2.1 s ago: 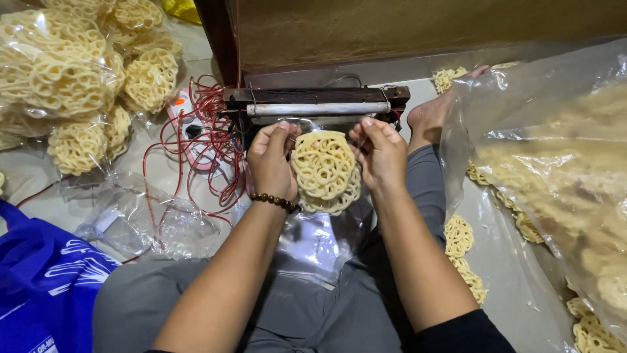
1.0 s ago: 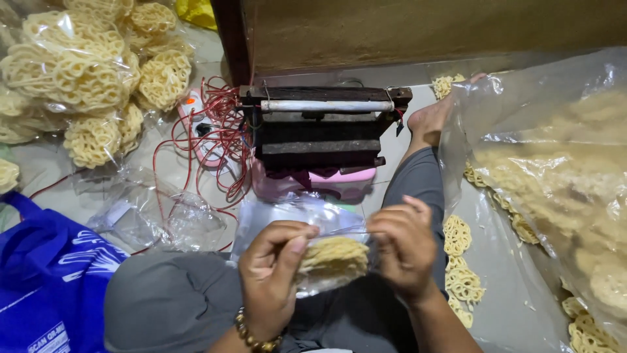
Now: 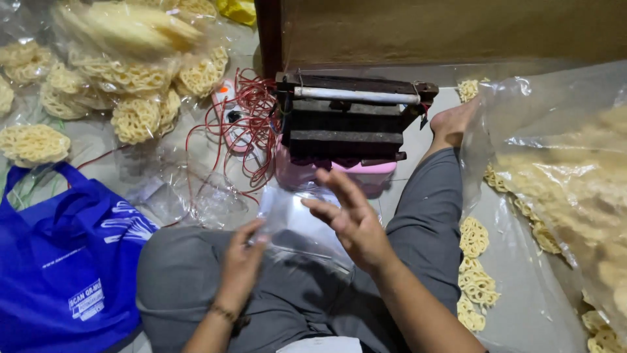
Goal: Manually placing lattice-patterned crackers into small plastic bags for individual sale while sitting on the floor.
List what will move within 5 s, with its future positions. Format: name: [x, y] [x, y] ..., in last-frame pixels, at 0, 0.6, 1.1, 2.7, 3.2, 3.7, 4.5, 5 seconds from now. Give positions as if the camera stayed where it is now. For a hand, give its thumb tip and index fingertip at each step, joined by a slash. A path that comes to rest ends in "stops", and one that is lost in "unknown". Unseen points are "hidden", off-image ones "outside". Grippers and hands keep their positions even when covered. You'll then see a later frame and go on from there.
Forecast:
round lattice cracker: [472, 236] [472, 236] [526, 269] hidden hidden hidden hidden hidden
handful of lattice crackers: hidden hidden hidden [522, 201] [536, 188] [544, 248] [568, 243] [568, 243]
left hand: [265, 241]/[263, 225] [340, 236]/[336, 215] [330, 237]/[328, 234] [319, 253]/[320, 253] unknown
right hand: [341, 222]/[336, 174] [485, 247]/[505, 239] [526, 274]/[524, 269] [511, 205]/[530, 187] [524, 180]/[541, 175] [517, 240]/[525, 238] [494, 183]/[510, 180] [516, 188]/[535, 185]

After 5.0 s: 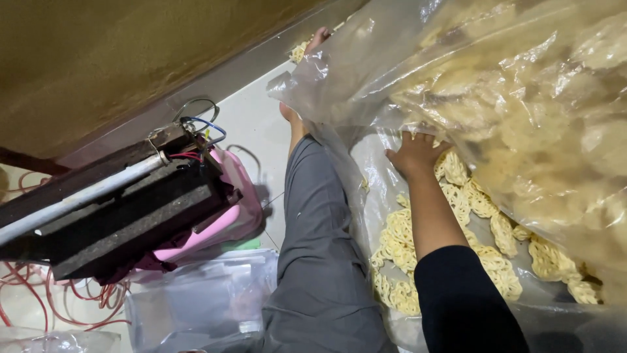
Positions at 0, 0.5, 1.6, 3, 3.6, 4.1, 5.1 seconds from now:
handful of lattice crackers: [453, 191] [438, 213] [455, 231] stops
round lattice cracker: hidden hidden hidden [396, 227] outside outside outside
round lattice cracker: hidden hidden hidden hidden [394, 264] [394, 264] [310, 328]
left hand: [254, 265]/[256, 256] outside outside outside outside outside outside
right hand: [389, 151]/[407, 135] [398, 224]/[411, 199] outside [413, 242]/[417, 222] outside outside [338, 351]/[350, 313]

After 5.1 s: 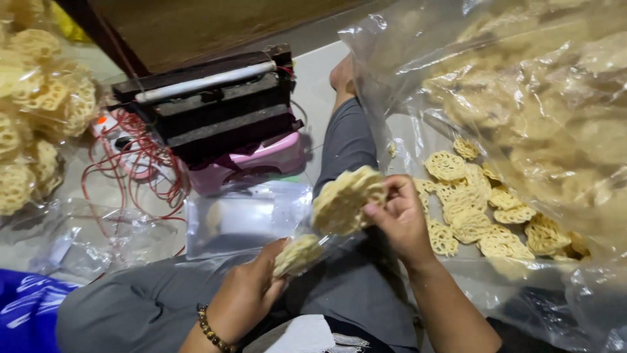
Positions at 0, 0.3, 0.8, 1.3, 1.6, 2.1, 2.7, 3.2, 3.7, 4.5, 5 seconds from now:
small clear plastic bag: [306, 260] [311, 303] [296, 316] [277, 295] [261, 271] [254, 250] [231, 144] [234, 140] [210, 161] [201, 290] [223, 268]
round lattice cracker: [297, 256] [302, 324] [294, 344] [271, 318] [263, 279] [252, 223] [240, 167] [243, 165] hidden hidden hidden
round lattice cracker: [348, 200] [330, 269] [303, 299] [281, 288] [264, 266] [258, 248] [229, 136] [232, 130] [215, 155] [207, 284] [224, 266]
left hand: [282, 282]/[285, 240] [299, 313]/[302, 269] [289, 286]/[296, 261] [247, 276]/[264, 248] [219, 265]/[226, 258] [217, 250]/[217, 232] [170, 107]/[176, 112] [174, 103]/[177, 106] [175, 149]/[180, 153] [150, 321]/[159, 244] [6, 340]/[33, 296]
right hand: [369, 210]/[382, 186] [348, 256]/[325, 232] [325, 276]/[315, 279] [313, 254]/[309, 254] [314, 240]/[311, 244] [303, 248]/[307, 242] [265, 88]/[265, 88] [265, 83]/[265, 84] [250, 116]/[249, 103] [256, 263]/[224, 272] [241, 257]/[230, 231]

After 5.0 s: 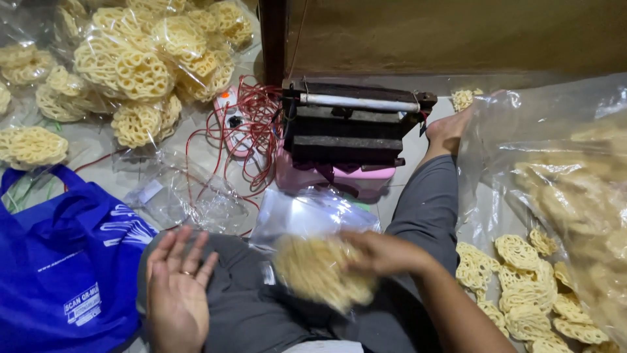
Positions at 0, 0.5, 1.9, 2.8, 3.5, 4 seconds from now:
small clear plastic bag: hidden hidden [331, 263] [340, 291] [344, 277] [385, 289]
round lattice cracker: hidden hidden [401, 259] [385, 330] [346, 270] [372, 281]
left hand: [157, 266]/[173, 234] [351, 239]/[339, 213] [311, 271]/[304, 236] [317, 283]/[323, 279] [323, 284]/[332, 249] [347, 303]/[375, 272]
right hand: [346, 266]/[332, 237] [440, 236]/[447, 216] [426, 276]/[422, 242] [414, 338]/[430, 323] [350, 319]/[363, 273] [410, 290]/[399, 282]

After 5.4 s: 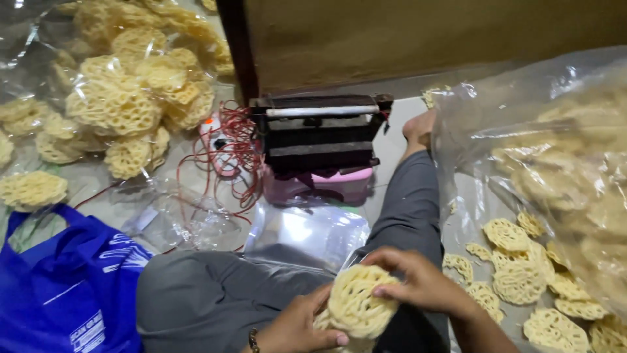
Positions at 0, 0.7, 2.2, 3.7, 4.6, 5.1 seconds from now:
small clear plastic bag: [348, 319] [320, 325] [322, 283] [325, 254] [330, 163] [331, 163]
round lattice cracker: [338, 333] [317, 351] hidden hidden [330, 183] [331, 184]
round lattice cracker: [362, 299] [321, 318] [323, 278] [324, 251] [329, 149] [330, 149]
left hand: [343, 343]/[348, 288] [312, 320]/[325, 279] [286, 242]/[308, 235] [291, 253]/[298, 241] [294, 123]/[295, 125] [293, 122]/[294, 123]
right hand: [377, 293]/[363, 267] [340, 312]/[333, 311] [386, 242]/[357, 244] [370, 258]/[370, 250] [363, 120]/[361, 120] [366, 120]/[364, 120]

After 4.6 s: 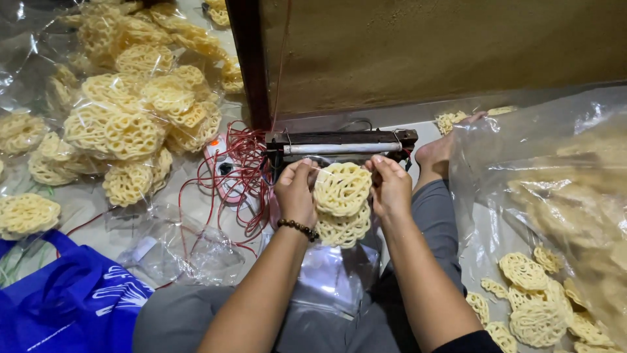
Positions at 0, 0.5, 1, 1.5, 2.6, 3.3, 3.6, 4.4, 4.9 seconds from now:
small clear plastic bag: [343, 203] [343, 203] [307, 304] outside [97, 155] hidden hidden hidden hidden
small clear plastic bag: hidden hidden hidden hidden hidden hidden hidden [378, 305] [383, 321]
round lattice cracker: [343, 226] [343, 226] hidden hidden [103, 185] hidden hidden hidden hidden
round lattice cracker: [342, 188] [343, 188] [306, 301] outside [87, 120] hidden hidden hidden hidden
round lattice cracker: hidden hidden hidden hidden hidden [529, 323] [520, 323] [495, 324] [488, 332]
left hand: [306, 161]/[307, 163] [305, 160]/[306, 160] [300, 280]/[301, 277] [257, 348]/[260, 340] [239, 326]/[237, 301] [326, 280]/[319, 256] [323, 275]/[316, 255] [394, 347]/[397, 311] [378, 334]/[380, 321]
right hand: [379, 157]/[376, 157] [381, 157]/[379, 156] [310, 277]/[308, 273] [342, 329]/[330, 327] [287, 351]/[279, 252] [525, 333]/[538, 325] [513, 301]/[564, 301] [504, 335]/[500, 333] [492, 348]/[486, 348]

